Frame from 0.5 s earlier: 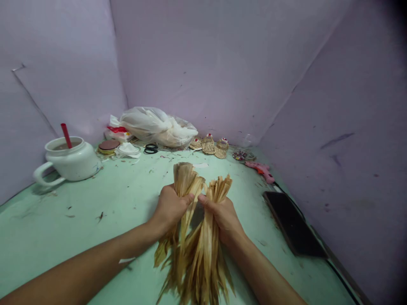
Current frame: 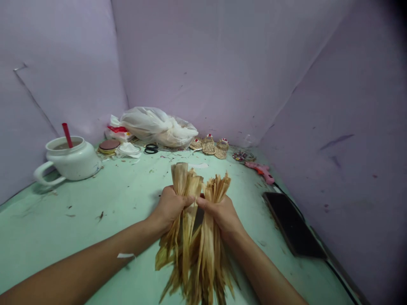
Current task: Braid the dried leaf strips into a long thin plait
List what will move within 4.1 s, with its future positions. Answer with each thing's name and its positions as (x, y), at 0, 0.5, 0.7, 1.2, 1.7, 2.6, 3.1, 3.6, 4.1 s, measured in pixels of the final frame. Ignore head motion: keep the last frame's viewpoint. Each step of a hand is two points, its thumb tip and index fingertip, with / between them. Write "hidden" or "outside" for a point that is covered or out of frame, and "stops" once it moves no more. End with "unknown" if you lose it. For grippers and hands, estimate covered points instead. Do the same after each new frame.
small bunch of wide dried husks: (181, 213) (182, 212) (185, 212) (178, 212) (169, 199) (179, 213) (178, 214) (182, 212) (173, 200)
large bundle of thin dried leaf strips: (209, 237) (209, 238) (209, 238) (212, 236) (222, 230) (208, 238) (209, 239) (209, 240) (219, 230)
left hand: (198, 198)/(195, 192) (199, 203)/(193, 205) (198, 206)/(193, 208) (201, 202)/(198, 197) (185, 189)/(184, 187) (197, 211)/(196, 207) (196, 206)/(192, 209) (195, 207)/(191, 211) (188, 186)/(189, 188)
right hand: (198, 201)/(199, 193) (197, 204)/(198, 196) (198, 206)/(199, 200) (203, 203)/(199, 193) (221, 194)/(222, 186) (195, 206)/(195, 199) (195, 208)/(195, 201) (200, 207)/(199, 200) (215, 196)/(217, 196)

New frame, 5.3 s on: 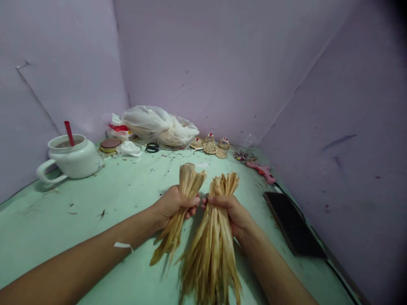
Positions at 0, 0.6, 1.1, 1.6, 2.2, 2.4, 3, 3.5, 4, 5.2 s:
small bunch of wide dried husks: (181, 209) (184, 214) (181, 211) (182, 212) (182, 213) (185, 214) (174, 209) (158, 188) (151, 180) (185, 221)
large bundle of thin dried leaf strips: (215, 233) (214, 233) (214, 232) (211, 242) (211, 245) (209, 243) (207, 241) (264, 236) (275, 234) (213, 245)
left hand: (202, 202)/(199, 200) (205, 205)/(201, 201) (199, 202)/(194, 202) (199, 206)/(196, 204) (198, 203)/(194, 207) (199, 205)/(195, 207) (194, 193)/(192, 200) (176, 177)/(173, 179) (169, 171)/(166, 169) (202, 203)/(205, 216)
right hand: (209, 200)/(205, 196) (203, 199)/(210, 204) (205, 202)/(205, 198) (200, 208)/(194, 200) (200, 213)/(194, 202) (200, 212)/(195, 199) (204, 203)/(205, 200) (255, 192)/(248, 180) (276, 187)/(262, 173) (203, 202)/(207, 201)

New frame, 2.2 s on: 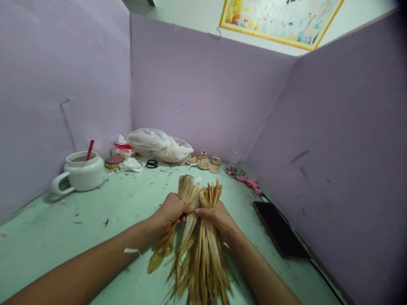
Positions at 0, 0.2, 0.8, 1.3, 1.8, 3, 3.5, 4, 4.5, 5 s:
small bunch of wide dried husks: (181, 217) (183, 218) (173, 215) (159, 196) (154, 189) (183, 224) (176, 221) (179, 221) (180, 218) (180, 215)
large bundle of thin dried leaf strips: (206, 241) (204, 240) (203, 241) (248, 230) (257, 227) (208, 243) (210, 242) (209, 244) stops
left hand: (194, 207)/(191, 211) (195, 210)/(192, 211) (191, 200)/(189, 206) (175, 187)/(172, 188) (169, 181)/(166, 180) (198, 208)/(200, 219) (194, 209)/(192, 216) (195, 210)/(191, 212) (195, 211)/(193, 213) (193, 213)/(191, 215)
right hand: (196, 213)/(191, 205) (196, 214)/(192, 203) (199, 208)/(200, 205) (238, 193)/(233, 186) (252, 188)/(243, 179) (198, 205)/(202, 206) (201, 204)/(206, 204) (200, 205)/(202, 203) (195, 211)/(196, 206) (196, 213)/(197, 208)

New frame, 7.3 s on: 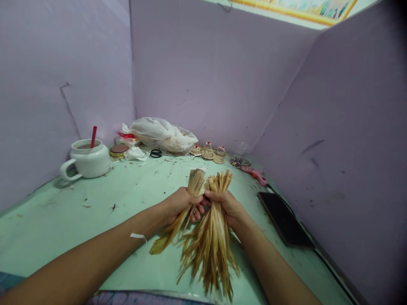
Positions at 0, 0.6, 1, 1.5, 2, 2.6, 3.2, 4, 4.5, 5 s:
small bunch of wide dried husks: (184, 208) (182, 208) (184, 211) (184, 211) (183, 209) (184, 216) (187, 217) (188, 215) (158, 179) (189, 210)
large bundle of thin dried leaf strips: (214, 227) (217, 227) (216, 226) (217, 225) (217, 225) (214, 226) (212, 230) (211, 230) (235, 208) (210, 229)
left hand: (205, 198)/(205, 205) (202, 203)/(203, 203) (205, 199)/(204, 208) (203, 193)/(203, 200) (202, 197)/(200, 195) (203, 200)/(204, 193) (200, 197)/(200, 192) (202, 199)/(201, 194) (170, 172)/(170, 169) (206, 194)/(204, 190)
right hand: (204, 193)/(207, 199) (208, 191)/(212, 192) (207, 191)/(212, 193) (208, 191)/(210, 190) (207, 190)/(210, 189) (206, 196)/(209, 192) (198, 202)/(200, 195) (203, 200)/(201, 191) (233, 184)/(236, 182) (201, 197)/(201, 194)

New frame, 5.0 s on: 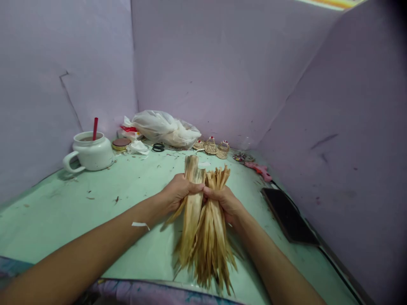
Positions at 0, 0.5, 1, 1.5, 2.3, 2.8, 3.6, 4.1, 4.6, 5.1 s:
small bunch of wide dried husks: (191, 203) (195, 204) (195, 202) (175, 176) (196, 207) (191, 202) (194, 201) (171, 176) (191, 201) (189, 197)
large bundle of thin dried leaf strips: (213, 223) (215, 223) (212, 223) (229, 209) (216, 224) (215, 221) (213, 223) (247, 203) (216, 223) (217, 223)
left hand: (210, 188)/(207, 184) (210, 188)/(207, 186) (205, 193)/(205, 190) (188, 172)/(188, 169) (211, 200)/(210, 188) (204, 194)/(201, 190) (208, 194)/(206, 190) (183, 171)/(179, 170) (207, 197)/(205, 191) (203, 196)/(197, 193)
right hand: (203, 191)/(204, 188) (203, 193)/(201, 184) (205, 195)/(203, 185) (225, 183)/(226, 182) (204, 192)/(203, 187) (204, 192)/(204, 182) (205, 194)/(203, 185) (246, 177)/(247, 175) (206, 188)/(209, 186) (206, 192)/(211, 188)

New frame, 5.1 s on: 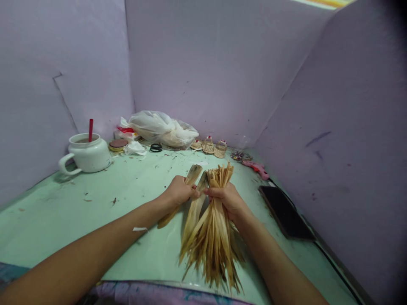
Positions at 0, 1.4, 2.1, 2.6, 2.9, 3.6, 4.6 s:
small bunch of wide dried husks: (188, 197) (188, 196) (162, 167) (186, 195) (185, 195) (189, 202) (193, 204)
large bundle of thin dried leaf strips: (215, 222) (213, 221) (244, 203) (211, 221) (217, 216) (217, 219) (214, 221)
left hand: (201, 195)/(195, 193) (200, 193)/(197, 195) (174, 163)/(173, 163) (209, 193)/(200, 189) (205, 188)/(201, 190) (201, 189)/(203, 189) (206, 189)/(203, 186)
right hand: (205, 191)/(209, 187) (202, 194)/(203, 187) (235, 177)/(238, 173) (206, 187)/(200, 185) (214, 182)/(217, 184) (210, 188)/(214, 190) (202, 189)/(202, 181)

